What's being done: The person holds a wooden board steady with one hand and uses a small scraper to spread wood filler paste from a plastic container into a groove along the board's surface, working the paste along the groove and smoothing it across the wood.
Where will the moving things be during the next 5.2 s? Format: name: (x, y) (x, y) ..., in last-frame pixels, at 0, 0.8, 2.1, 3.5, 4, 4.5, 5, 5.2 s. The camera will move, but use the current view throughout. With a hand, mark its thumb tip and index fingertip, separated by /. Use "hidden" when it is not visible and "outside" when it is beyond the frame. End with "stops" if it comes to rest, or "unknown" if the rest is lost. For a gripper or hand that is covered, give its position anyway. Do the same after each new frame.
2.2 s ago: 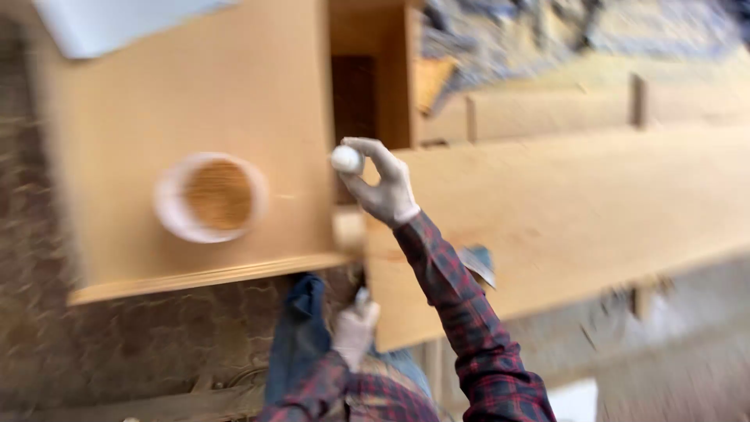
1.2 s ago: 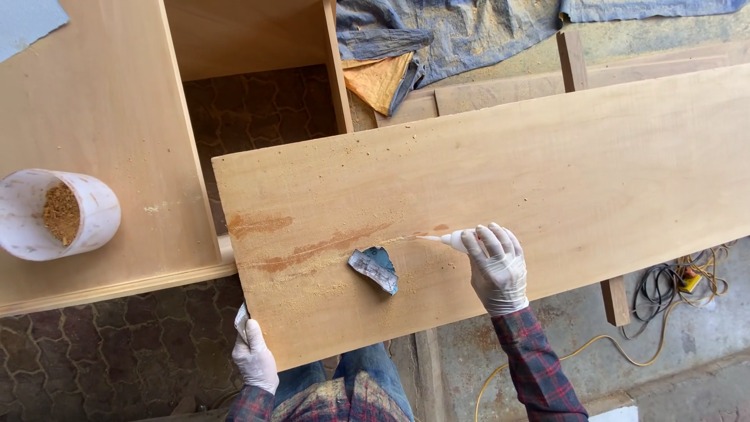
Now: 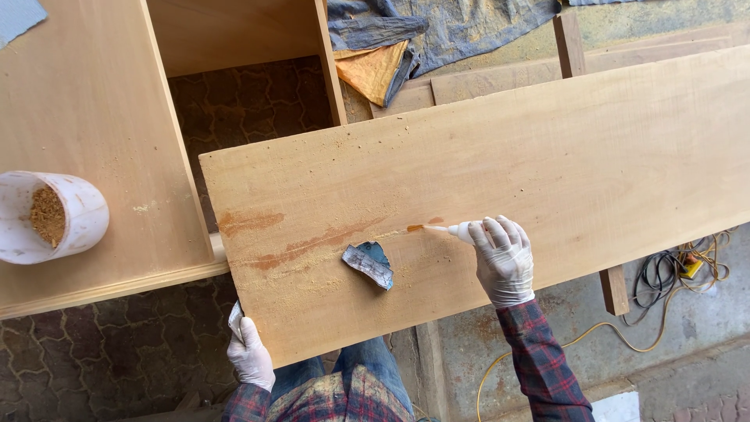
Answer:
small white glue bottle: (463, 231) (394, 191) (110, 165) stops
small blue scraper: (369, 264) (369, 264) (351, 264) (417, 241) (306, 303) (356, 278) (417, 243) (433, 234)
right hand: (479, 240)/(473, 224) (379, 206)/(393, 183) (348, 286)/(340, 270) (426, 262)/(414, 250) (316, 311)/(310, 313) (371, 283)/(383, 292) (436, 262)/(417, 251) (442, 262)/(430, 246)

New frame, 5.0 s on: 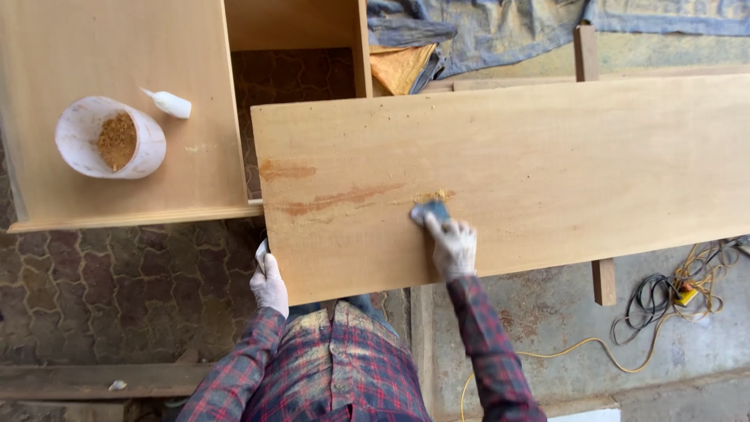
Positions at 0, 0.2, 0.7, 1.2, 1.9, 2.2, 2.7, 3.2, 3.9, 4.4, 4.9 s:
small blue scraper: (429, 213) (445, 202) (439, 190) (454, 180) (435, 197) (439, 197) (430, 197) (450, 190) (432, 194) (468, 206) (436, 200)
right hand: (445, 229)/(429, 216) (451, 225)/(443, 207) (445, 206)/(437, 194) (458, 196)/(451, 182) (450, 216)/(433, 193) (447, 214)/(438, 195) (440, 216)/(430, 196) (458, 208)/(445, 186) (444, 214)/(431, 194) (463, 220)/(461, 200) (448, 216)/(439, 201)

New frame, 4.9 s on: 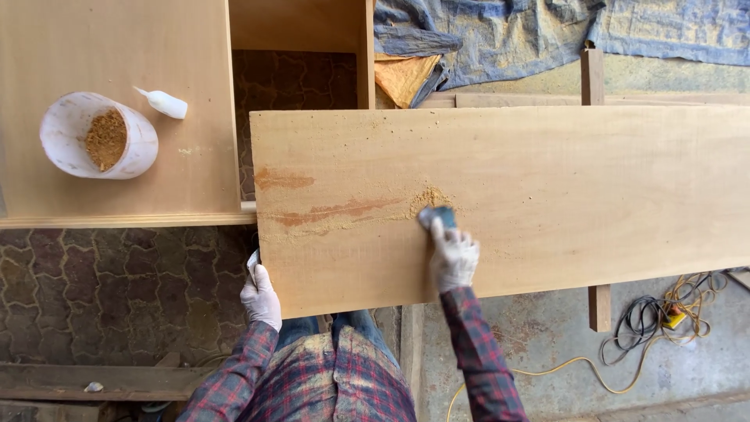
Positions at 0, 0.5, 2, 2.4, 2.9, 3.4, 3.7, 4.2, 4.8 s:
small blue scraper: (436, 217) (444, 208) (468, 202) (448, 190) (442, 217) (469, 210) (432, 226) (465, 217) (471, 197)
right hand: (447, 234)/(438, 218) (454, 228)/(444, 206) (463, 213)/(459, 198) (458, 212)/(444, 191) (449, 238)/(443, 220) (460, 230)/(456, 212) (452, 246)/(438, 222) (472, 236)/(460, 212) (477, 220)/(462, 198)

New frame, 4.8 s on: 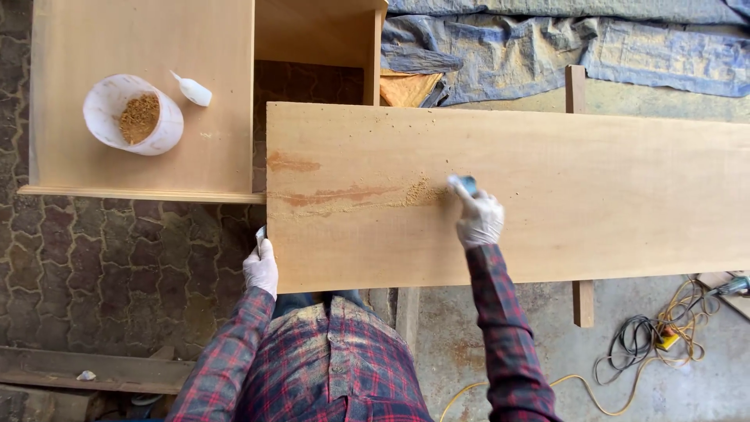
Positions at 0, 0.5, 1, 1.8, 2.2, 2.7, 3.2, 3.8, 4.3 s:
small blue scraper: (463, 185) (452, 201) (386, 196) (387, 206) (292, 235) (296, 191) (282, 166) (323, 197) (352, 186)
wide grey metal scraper: (260, 237) (261, 236) (263, 236) (254, 221) (252, 219) (239, 205) (174, 181) (71, 143) (91, 145)
left hand: (266, 240)/(274, 239) (267, 240)/(271, 238) (269, 239)/(274, 233) (256, 224)/(269, 222) (255, 218)/(270, 223) (240, 204)/(257, 210) (171, 186)/(190, 188) (76, 164)/(52, 147) (81, 169)/(46, 143)
right hand: (468, 208)/(454, 186) (459, 209)/(457, 194) (391, 215)/(384, 190) (380, 220)/(381, 197) (303, 249)/(292, 222) (306, 212)/(291, 188) (296, 185)/(277, 161) (323, 221)/(316, 193) (351, 208)/(344, 180)

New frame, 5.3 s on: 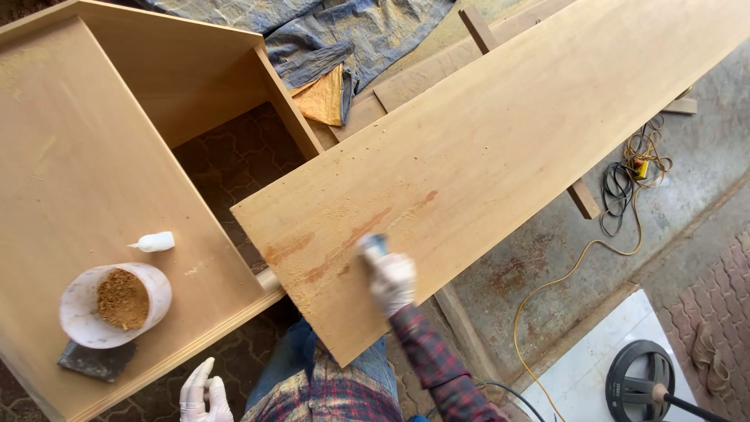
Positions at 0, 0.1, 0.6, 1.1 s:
small blue scraper: (373, 245) (342, 257) (482, 188) (114, 393)
left hand: (218, 379)/(210, 363) (235, 375)/(228, 360) (269, 389)/(260, 377) outside/(130, 398)
right hand: (384, 259)/(371, 239) (359, 268)/(347, 260) (473, 198)/(472, 192) (143, 397)/(116, 408)

